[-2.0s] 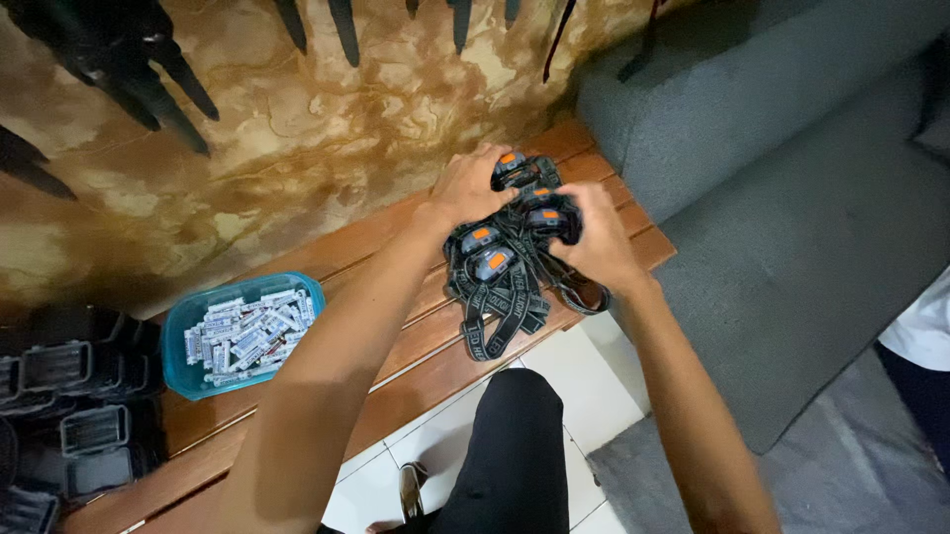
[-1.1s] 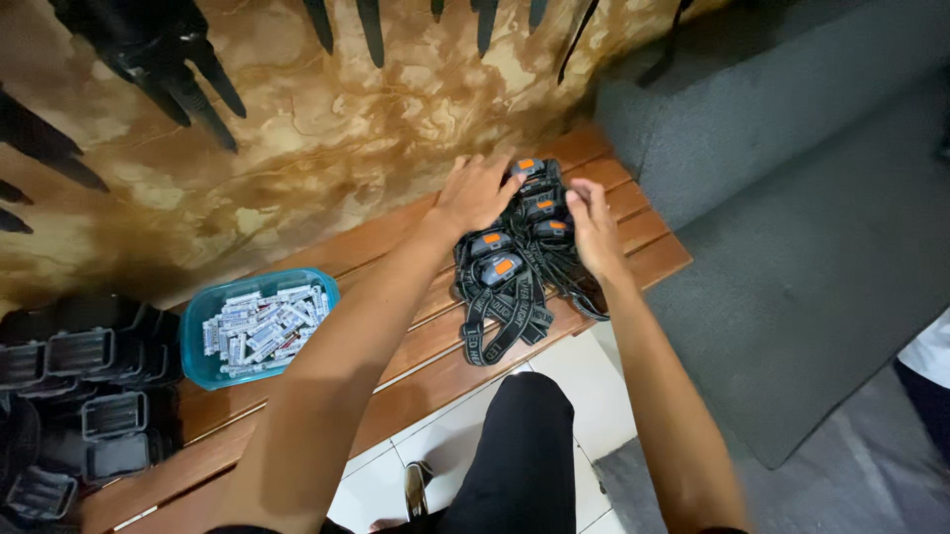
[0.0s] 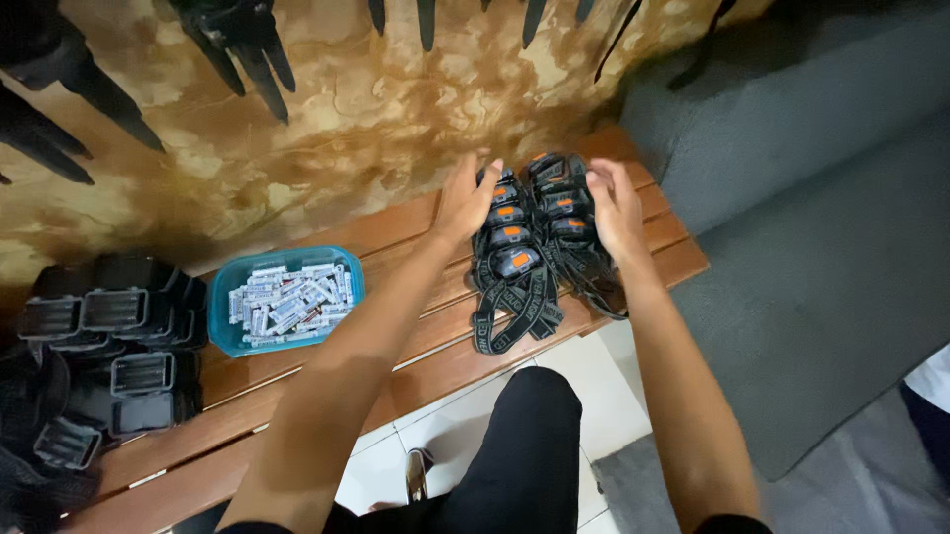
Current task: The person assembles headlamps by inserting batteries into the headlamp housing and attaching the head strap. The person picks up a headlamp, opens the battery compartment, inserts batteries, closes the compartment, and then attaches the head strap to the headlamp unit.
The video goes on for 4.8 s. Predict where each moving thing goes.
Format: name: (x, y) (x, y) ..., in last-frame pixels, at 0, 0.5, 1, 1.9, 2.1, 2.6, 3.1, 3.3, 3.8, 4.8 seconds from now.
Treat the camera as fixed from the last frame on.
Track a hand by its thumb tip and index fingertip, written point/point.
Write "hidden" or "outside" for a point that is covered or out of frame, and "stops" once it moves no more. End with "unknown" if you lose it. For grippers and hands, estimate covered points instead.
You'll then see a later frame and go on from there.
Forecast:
black strapless headlamp housing with hinged lid: (68, 444) (68, 444) (68, 444) (68, 444) (66, 437) (183, 468) (328, 392) (319, 400) (293, 385) (334, 377)
left hand: (500, 159)/(490, 150) (522, 225)/(489, 188) (461, 278)/(452, 244) (45, 468)/(90, 449) (66, 449)/(78, 451) (170, 442)/(163, 429) (334, 392)/(322, 356) (319, 397)/(308, 358) (286, 418)/(267, 373) (286, 381)/(263, 372)
right hand: (589, 171)/(592, 159) (550, 173)/(545, 156) (575, 213)/(574, 196) (407, 310)/(414, 282) (408, 311)/(413, 284) (410, 309)/(414, 287) (413, 307)/(415, 293) (414, 309)/(415, 295) (415, 310)/(416, 300) (423, 305)/(416, 305)

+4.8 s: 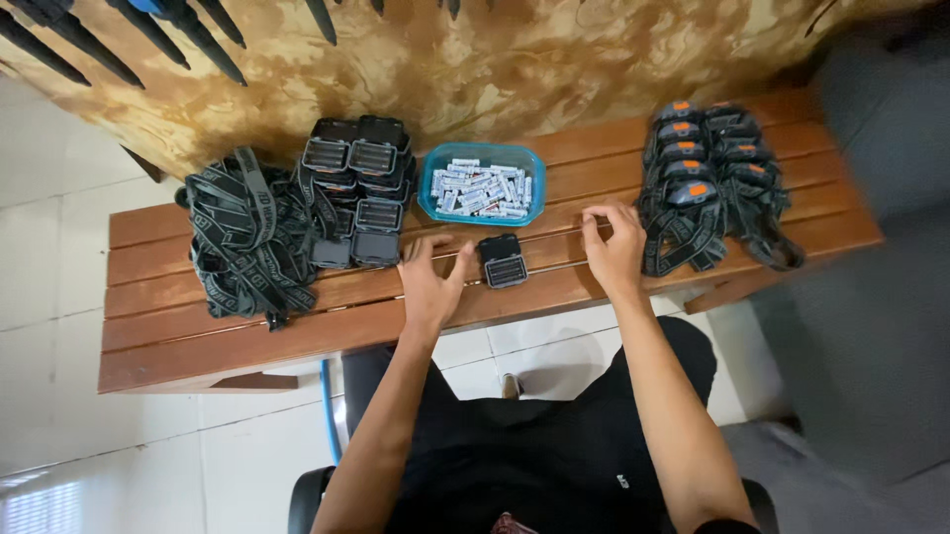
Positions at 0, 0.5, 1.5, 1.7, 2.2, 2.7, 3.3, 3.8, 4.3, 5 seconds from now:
black strapless headlamp housing with hinged lid: (502, 261) (502, 261) (502, 261) (502, 261) (499, 261) (523, 240) stops
white AAA battery: hidden hidden (591, 180) (580, 181) (579, 212) (561, 228) (544, 236) (565, 228) (600, 223) (526, 237)
blue plastic tub of batteries: (481, 184) (481, 184) (520, 168) (512, 166) stops
left hand: (470, 251)/(452, 240) (459, 250)/(451, 255) (473, 224)/(454, 194) (471, 217)/(459, 193) (511, 295)/(482, 258) (523, 271)/(519, 231) (515, 253)/(520, 219) (515, 262)/(507, 210) (521, 265)/(506, 214) (521, 268)/(518, 215)
right hand: (588, 217)/(584, 214) (497, 189)/(508, 186) (593, 179)/(594, 174) (583, 180)/(584, 176) (583, 212)/(586, 196) (563, 226)/(574, 214) (545, 236)/(553, 225) (569, 228)/(578, 215) (607, 220)/(604, 208) (527, 239)/(522, 226)

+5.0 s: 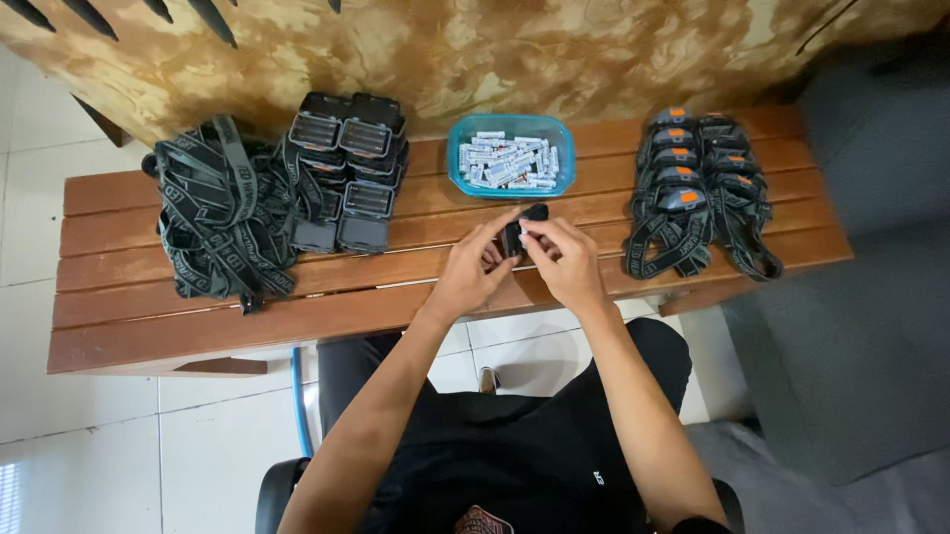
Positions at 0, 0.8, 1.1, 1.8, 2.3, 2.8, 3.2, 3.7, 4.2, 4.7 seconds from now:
white AAA battery: hidden hidden hidden hidden hidden hidden hidden (535, 175) (583, 217) (582, 228)
right hand: (525, 237)/(522, 223) (525, 240)/(522, 226) (523, 238)/(517, 225) (540, 179)/(534, 174) (537, 188)/(532, 182) (541, 186)/(539, 187) (537, 187)/(534, 186) (541, 172)/(537, 181) (583, 209)/(581, 197) (600, 232)/(576, 216)

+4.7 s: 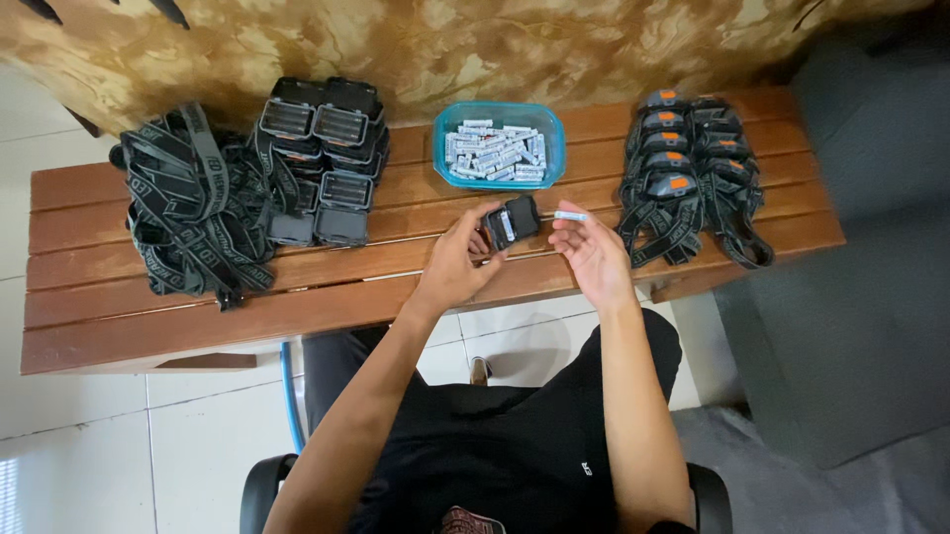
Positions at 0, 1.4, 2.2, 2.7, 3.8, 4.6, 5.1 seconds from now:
white AAA battery: (570, 217) (506, 241) (504, 236) (505, 239) (511, 244) (507, 245) (504, 226)
left hand: (502, 259)/(497, 205) (500, 257)/(506, 218) (501, 237)/(498, 214) (502, 239)/(508, 223) (502, 240)/(502, 240) (502, 248)/(491, 248) (496, 229)/(489, 235)
right hand: (588, 221)/(565, 204) (507, 263)/(514, 217) (508, 248)/(523, 233) (510, 253)/(528, 229) (512, 252)/(513, 234) (516, 250)/(510, 237) (508, 230)/(509, 214)

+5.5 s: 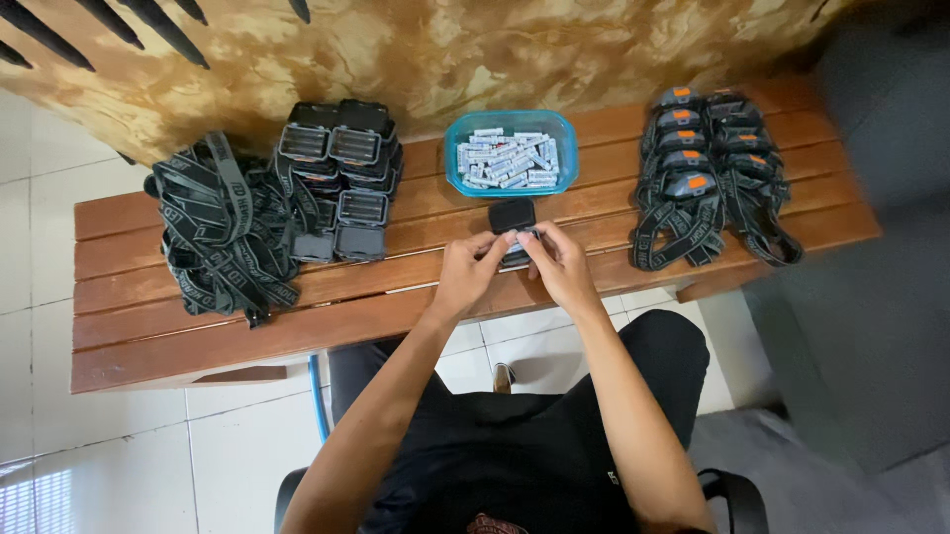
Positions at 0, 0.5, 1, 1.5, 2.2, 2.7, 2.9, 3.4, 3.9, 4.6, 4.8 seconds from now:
black strapless headlamp housing with hinged lid: (514, 231) (512, 233) (487, 227) (489, 238) (492, 231) (493, 233) (494, 228) (495, 232) stops
white AAA battery: hidden hidden hidden hidden (597, 206) (581, 206) (552, 220) (519, 234) stops
left hand: (508, 239)/(509, 254) (511, 244)/(512, 254) (491, 234)/(487, 218) (495, 226)/(486, 241) (489, 223)/(491, 237) (489, 224)/(493, 236) (493, 227)/(493, 228) (498, 234)/(494, 193) (498, 237)/(496, 209) stops
right hand: (523, 236)/(518, 239) (522, 244)/(518, 239) (569, 200)/(566, 198) (532, 165)/(531, 153) (604, 200)/(605, 187) (580, 206)/(575, 198) (554, 224)/(560, 198) (517, 246)/(523, 244) (513, 256)/(504, 239) (516, 258)/(518, 215) (516, 257)/(517, 213)

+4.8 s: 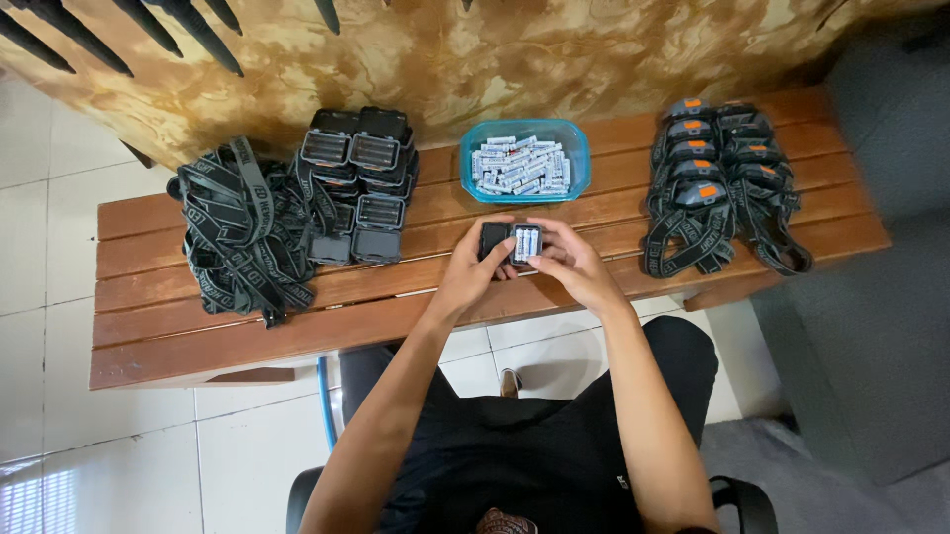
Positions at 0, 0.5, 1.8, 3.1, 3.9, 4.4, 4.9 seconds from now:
black strapless headlamp housing with hinged lid: (511, 243) (516, 242) (521, 256) (620, 213) (748, 180) (681, 214) (675, 220)
left hand: (511, 240)/(513, 217) (485, 222)/(520, 231) (528, 250)/(523, 233) (515, 239)/(514, 240) stops
right hand: (530, 262)/(531, 219) (534, 253)/(538, 216) (519, 273)/(526, 237) (594, 227)/(631, 195) (707, 199)/(763, 154) (652, 235)/(687, 187) (658, 234)/(681, 194)

